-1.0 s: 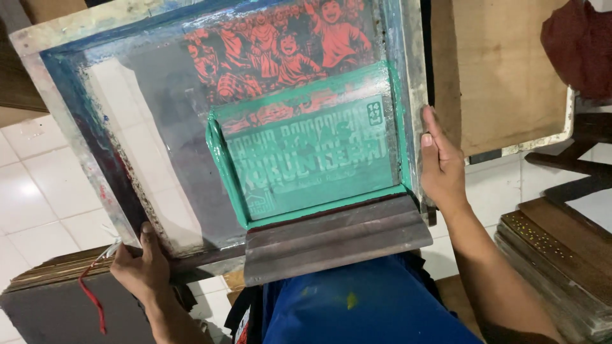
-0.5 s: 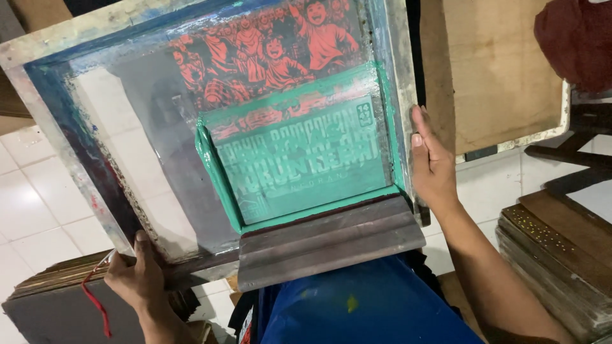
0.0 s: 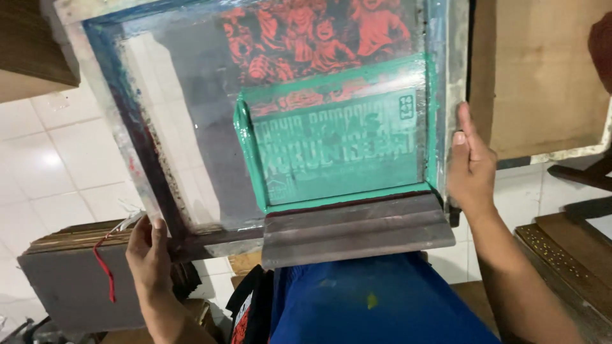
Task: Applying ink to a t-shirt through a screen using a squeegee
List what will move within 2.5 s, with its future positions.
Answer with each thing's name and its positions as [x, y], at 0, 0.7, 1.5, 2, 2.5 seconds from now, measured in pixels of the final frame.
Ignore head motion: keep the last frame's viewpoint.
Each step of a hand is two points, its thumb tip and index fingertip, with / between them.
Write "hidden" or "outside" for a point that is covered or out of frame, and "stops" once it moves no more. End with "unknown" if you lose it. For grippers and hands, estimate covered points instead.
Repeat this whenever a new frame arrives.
left hand: [156, 221]/[154, 214] [234, 239]/[242, 254] [232, 236]/[238, 264] stops

